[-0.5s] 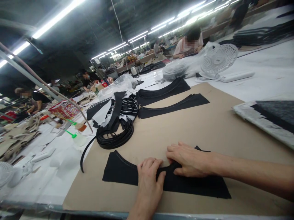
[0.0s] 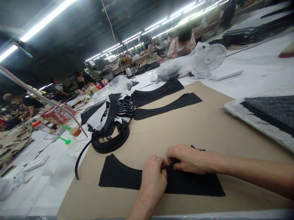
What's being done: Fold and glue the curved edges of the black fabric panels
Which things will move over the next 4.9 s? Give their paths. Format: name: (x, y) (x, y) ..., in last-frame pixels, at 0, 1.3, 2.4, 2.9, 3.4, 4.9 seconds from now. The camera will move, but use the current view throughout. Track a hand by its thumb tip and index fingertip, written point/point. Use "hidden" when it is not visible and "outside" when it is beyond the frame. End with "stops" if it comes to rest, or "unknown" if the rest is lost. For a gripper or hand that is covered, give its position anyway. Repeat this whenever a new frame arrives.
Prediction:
left hand: (160, 171)/(167, 169) (166, 180)/(173, 164) (177, 170)/(184, 160) (181, 170)/(187, 161) (181, 175)/(187, 161) (183, 174)/(193, 158)
right hand: (177, 167)/(171, 166) (181, 164)/(186, 170) (192, 167)/(186, 160) (195, 160)/(197, 165) (197, 159)/(197, 164) (206, 156)/(199, 160)

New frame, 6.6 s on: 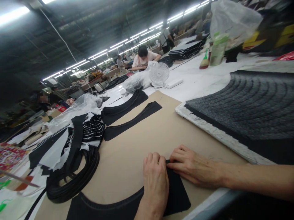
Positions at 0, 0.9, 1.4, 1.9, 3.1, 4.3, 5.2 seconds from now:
black curved fabric panel: (134, 207) (136, 205) (135, 205) (136, 204) (135, 204) (131, 212) (132, 210)
left hand: (162, 163)/(167, 165) (159, 163)/(165, 164) (154, 164)/(161, 161) (156, 174)/(164, 163) (159, 178)/(164, 161) (162, 192)/(163, 171) (127, 216)/(133, 194)
right hand: (175, 169)/(169, 170) (177, 170)/(172, 172) (178, 169)/(172, 171) (167, 158)/(162, 161) (171, 156)/(162, 160) (174, 165)/(158, 165) (158, 188)/(138, 190)

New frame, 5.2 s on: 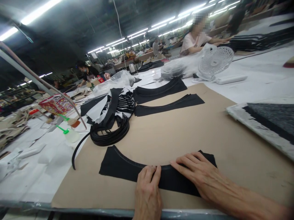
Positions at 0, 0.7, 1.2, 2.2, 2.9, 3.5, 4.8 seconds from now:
left hand: (154, 179)/(161, 166) (154, 182)/(162, 167) (156, 184)/(160, 170) (148, 173)/(151, 162) (150, 174)/(157, 168) (145, 176)/(151, 165) (145, 185)/(152, 183)
right hand: (191, 173)/(170, 165) (184, 177)/(165, 169) (181, 173)/(163, 166) (171, 175)/(167, 172) (162, 174)/(156, 171) (163, 178)/(158, 169) (167, 179)/(166, 187)

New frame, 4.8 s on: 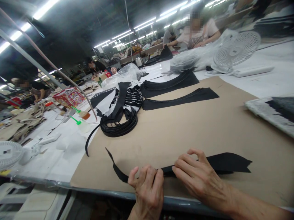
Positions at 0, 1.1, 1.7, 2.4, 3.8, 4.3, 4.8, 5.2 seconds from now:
black curved fabric panel: (170, 171) (172, 172) (170, 172) (175, 168) (180, 159) (177, 156) stops
left hand: (157, 173)/(164, 172) (160, 175)/(167, 176) (162, 171)/(168, 180) (158, 173)/(166, 177) (136, 144)/(136, 133) (131, 143)/(124, 138) (129, 143)/(122, 137) (129, 143)/(122, 138)
right hand: (180, 169)/(178, 177) (174, 170)/(174, 173) (174, 171)/(174, 175) (200, 158)/(196, 165) (231, 144)/(226, 147) (225, 140)/(220, 134) (225, 140)/(223, 127) (225, 141)/(221, 128)

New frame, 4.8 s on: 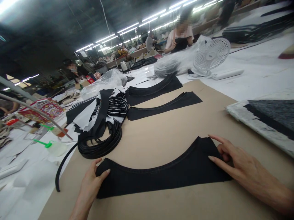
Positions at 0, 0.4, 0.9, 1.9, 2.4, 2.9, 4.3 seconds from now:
black curved fabric panel: (163, 178) (162, 179) (165, 186) (165, 185) (169, 190) (172, 190) (167, 189)
left hand: (110, 167)/(103, 158) (109, 167)/(102, 159) (109, 170)/(104, 160) (111, 171)/(105, 161) (105, 186)/(98, 168) (98, 208)/(97, 205) (107, 183)/(103, 170)
right hand: (211, 154)/(208, 137) (212, 155)/(207, 139) (221, 164)/(213, 160) (219, 166)/(214, 158) (228, 165)/(219, 149) (243, 177)/(247, 188) (222, 154)/(218, 145)

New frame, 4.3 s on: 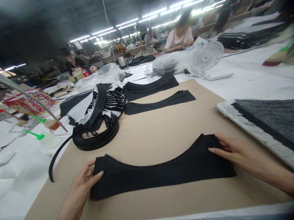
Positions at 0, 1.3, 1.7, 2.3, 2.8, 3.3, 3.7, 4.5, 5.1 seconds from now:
black curved fabric panel: (162, 175) (166, 175) (166, 176) (165, 176) (166, 176) (166, 176) (165, 175) (166, 175) (172, 175)
left hand: (105, 170)/(100, 160) (165, 164)/(169, 169) (165, 164)/(170, 168) (165, 164)/(172, 168) (165, 161)/(171, 167) (165, 164)/(171, 167) (162, 161)/(169, 166) (165, 159)/(169, 167) (167, 163)/(172, 166)
right hand: (210, 144)/(207, 137) (189, 178)/(175, 173) (188, 178)/(176, 175) (189, 179)/(177, 176) (190, 179)/(177, 175) (188, 179)/(177, 176) (189, 180)/(176, 175) (189, 180)/(177, 174) (189, 183)/(178, 181)

